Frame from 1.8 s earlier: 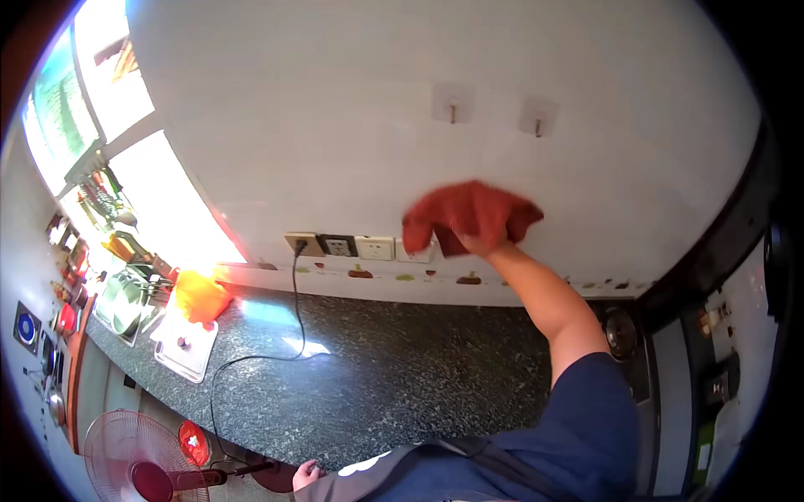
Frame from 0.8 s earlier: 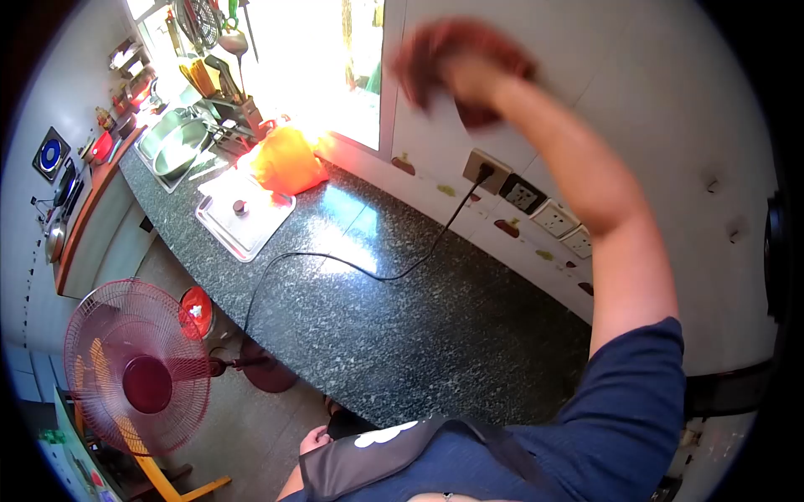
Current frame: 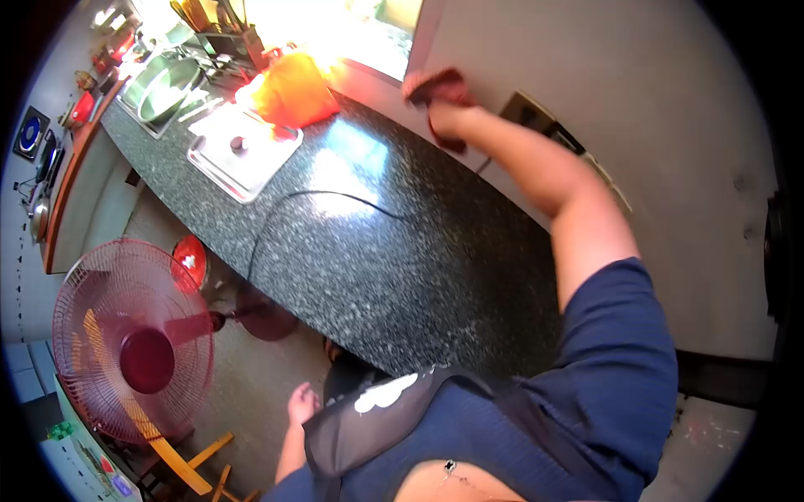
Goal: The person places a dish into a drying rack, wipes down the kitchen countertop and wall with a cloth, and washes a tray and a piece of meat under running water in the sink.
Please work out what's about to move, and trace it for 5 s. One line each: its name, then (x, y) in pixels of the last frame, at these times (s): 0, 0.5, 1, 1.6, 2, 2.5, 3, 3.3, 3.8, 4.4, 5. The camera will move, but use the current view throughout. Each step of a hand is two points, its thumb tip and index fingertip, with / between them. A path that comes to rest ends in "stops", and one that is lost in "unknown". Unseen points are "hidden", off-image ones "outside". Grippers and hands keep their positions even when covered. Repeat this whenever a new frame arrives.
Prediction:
red cleaning cloth: (440, 93) (596, 243) (406, 97) (516, 216) (586, 331) (408, 294) (558, 299) (436, 153) (308, 79) (372, 132) (364, 121)
orange-red plastic bag: (291, 90) (291, 90) (291, 90) (291, 90) (291, 90) (291, 90) (266, 75) (224, 102) (233, 130) (240, 131) (272, 138)
left hand: (312, 393)/(308, 383) (338, 368)/(337, 357) (326, 405)/(323, 397) (306, 387)/(298, 378) (288, 285)/(264, 273) (270, 76)/(247, 90) (226, 80)/(221, 76) (188, 106)/(190, 93) (197, 142)/(194, 129) (205, 134)/(197, 134) (233, 150)/(225, 145)
right hand: (430, 116)/(426, 114) (586, 237)/(579, 231) (381, 105)/(376, 104) (523, 234)/(523, 221) (572, 321)/(579, 321) (393, 313)/(395, 291) (542, 276)/(553, 282) (426, 147)/(425, 147) (288, 86)/(288, 87) (381, 134)/(387, 130) (350, 140)/(349, 130)

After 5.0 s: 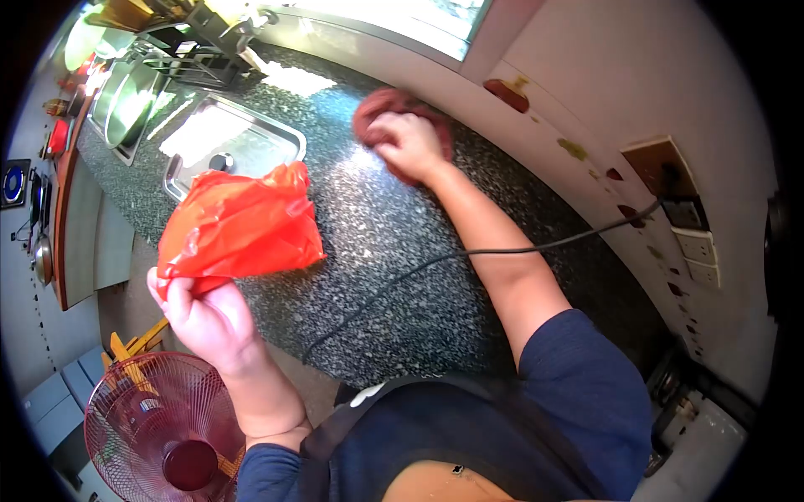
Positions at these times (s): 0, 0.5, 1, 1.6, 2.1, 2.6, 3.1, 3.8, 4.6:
red cleaning cloth: (397, 120) (504, 176) (339, 226) (393, 380) (330, 356) (296, 389) (277, 409) (177, 336) (124, 149)
orange-red plastic bag: (242, 226) (273, 237) (190, 401) outside outside outside (112, 466) (53, 373) (23, 224)
left hand: (185, 272)/(168, 275) (182, 263)/(165, 268) (143, 396)/(129, 409) outside outside outside (115, 473)/(112, 475) (52, 372)/(50, 372) (20, 234)/(17, 235)
right hand: (378, 153)/(375, 136) (482, 182)/(488, 167) (360, 263)/(350, 250) (405, 419)/(397, 418) (324, 392)/(320, 387) (345, 465)/(348, 459) (259, 427)/(263, 422) (151, 342)/(154, 333) (99, 150)/(109, 143)

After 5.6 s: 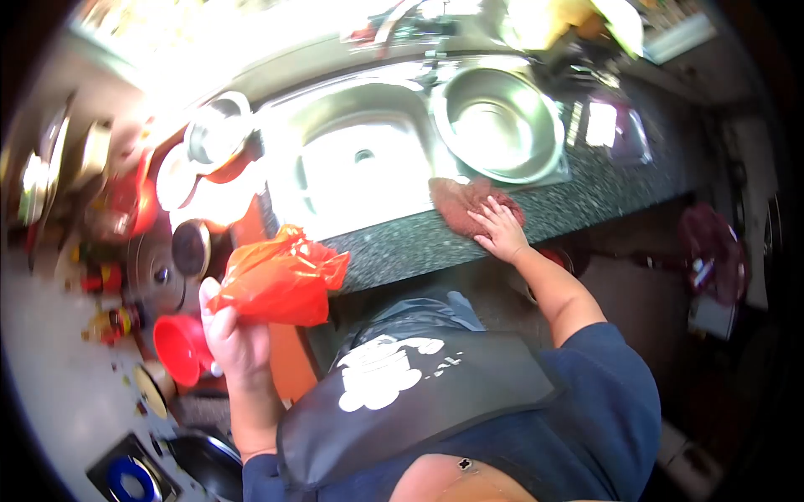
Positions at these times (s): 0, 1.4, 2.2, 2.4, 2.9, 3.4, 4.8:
red cleaning cloth: (470, 205) (553, 202) (559, 208) stops
orange-red plastic bag: (281, 279) (615, 163) stops
black ribbed drip tray: hidden (598, 80) (561, 88) (562, 86) (563, 93) (596, 103) (345, 130)
left hand: (243, 300)/(222, 302) (510, 180)/(513, 160) (424, 218)/(421, 210) (432, 215)/(432, 207) (439, 218)/(437, 210) (439, 211)/(440, 203) (315, 174)/(320, 170)
right hand: (478, 236)/(474, 211) (564, 211)/(566, 201) (569, 85)/(567, 90) (571, 84)/(569, 88) (575, 100)/(572, 103) (592, 127)/(593, 130) (409, 94)/(413, 82)

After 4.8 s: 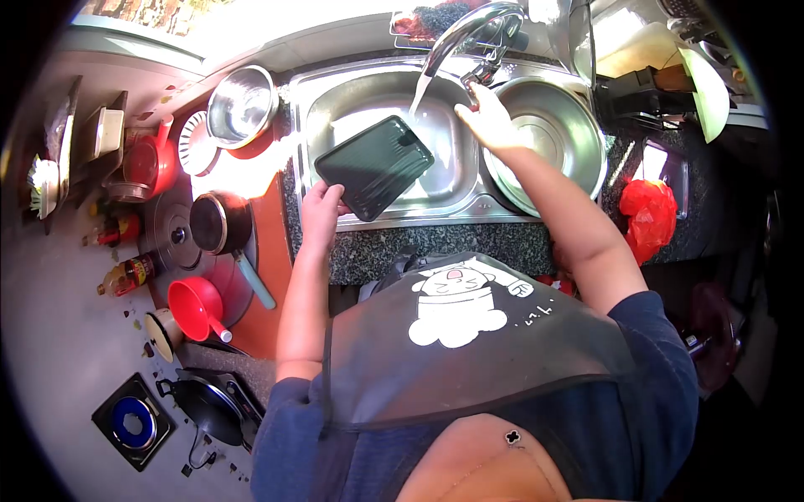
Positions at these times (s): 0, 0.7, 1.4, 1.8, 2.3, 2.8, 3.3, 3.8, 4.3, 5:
black ribbed drip tray: (374, 167) (393, 133) (365, 137) (387, 133) (401, 141) (351, 133) (385, 166) (423, 205) (446, 257) (633, 172)
chrome gooseneck faucet: (471, 23) (487, 47) (487, 47) (487, 47) (487, 47) (474, 37) (471, 10) stops
left hand: (339, 186)/(345, 179) (356, 147)/(359, 141) (330, 145)/(324, 133) (439, 128)/(409, 104) (375, 157)/(363, 126) (325, 146)/(325, 147) (349, 186)/(362, 171) (371, 242)/(391, 228) (387, 284)/(400, 269) (415, 270)/(430, 241)
right hand: (455, 109)/(463, 91) (446, 116)/(446, 111) (423, 126)/(426, 123) (436, 121)/(443, 118) (450, 137)/(447, 135) (458, 92)/(452, 94) (408, 156)/(388, 133) (422, 207)/(405, 193) (434, 242)/(416, 232) (618, 184)/(609, 190)

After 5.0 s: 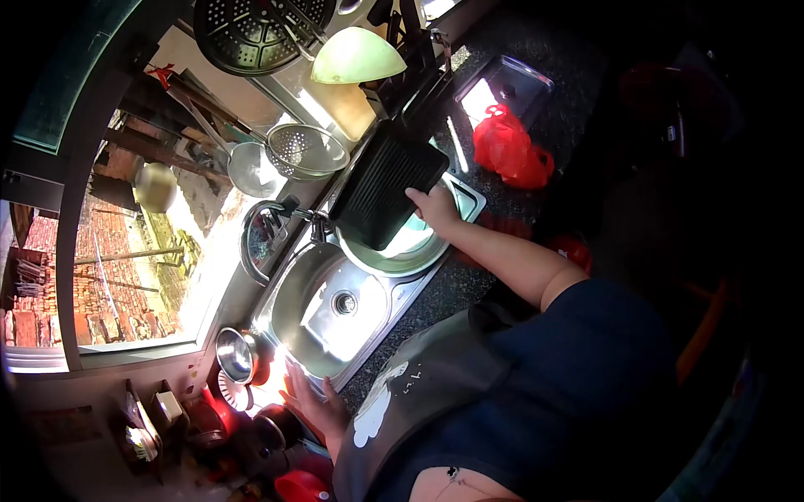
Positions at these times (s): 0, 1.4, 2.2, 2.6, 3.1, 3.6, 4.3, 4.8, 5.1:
red cleaning cloth: (500, 231) (500, 231) (500, 231) (485, 239) (458, 177) (413, 313) (275, 348) (283, 274) (314, 241)
black ribbed drip tray: (387, 184) (428, 109) (421, 103) (421, 103) (421, 103) hidden hidden hidden hidden
left hand: (324, 383)/(300, 367) (343, 337)/(331, 314) (344, 327)/(332, 306) (351, 360)/(336, 343) (361, 385)/(349, 365) (356, 424)/(340, 412) (331, 434)/(320, 426) (308, 413)/(300, 403) (320, 420)/(309, 409)
right hand: (409, 193)/(415, 201) (438, 104)/(442, 105) (415, 130)/(417, 127) (477, 250)/(465, 236) (442, 167)/(436, 153) (419, 338)/(402, 325) (277, 351)/(269, 350) (294, 269)/(279, 264) (328, 257)/(323, 241)

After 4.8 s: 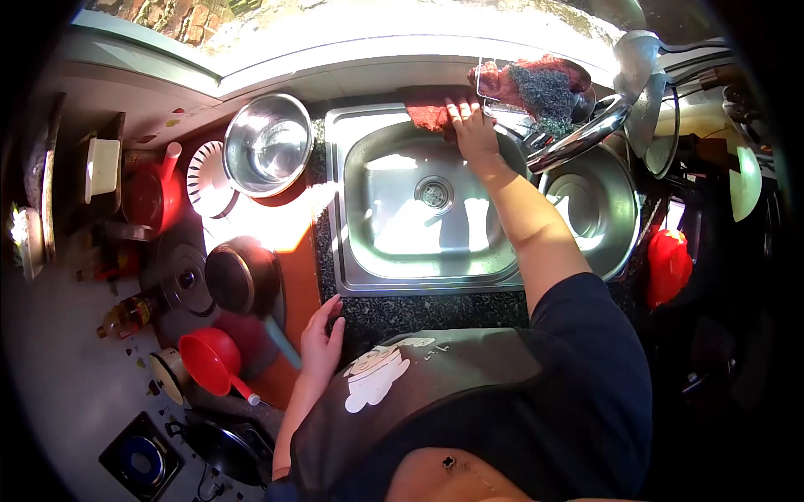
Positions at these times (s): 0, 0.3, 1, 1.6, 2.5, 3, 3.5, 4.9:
red cleaning cloth: (435, 113) (500, 126) (620, 170) (563, 132) (457, 194) (495, 198) (526, 235) (525, 220)
chrome gooseneck faucet: (580, 137) (580, 137) (580, 137) (561, 116) (550, 120) (585, 145) (610, 171) (610, 171)
left hand: (341, 323)/(336, 301) (354, 344)/(349, 322) (472, 318)/(473, 293) (474, 187)/(477, 165) (456, 192)/(447, 186) (511, 202)/(498, 195) (540, 217)/(531, 211) (517, 218)/(515, 207)
right hand: (459, 127)/(451, 102) (499, 158)/(510, 140) (637, 168)/(629, 157) (557, 109)/(554, 106) (543, 180)/(539, 157) (552, 224)/(543, 156) (558, 241)/(561, 188) (530, 227)/(527, 200)

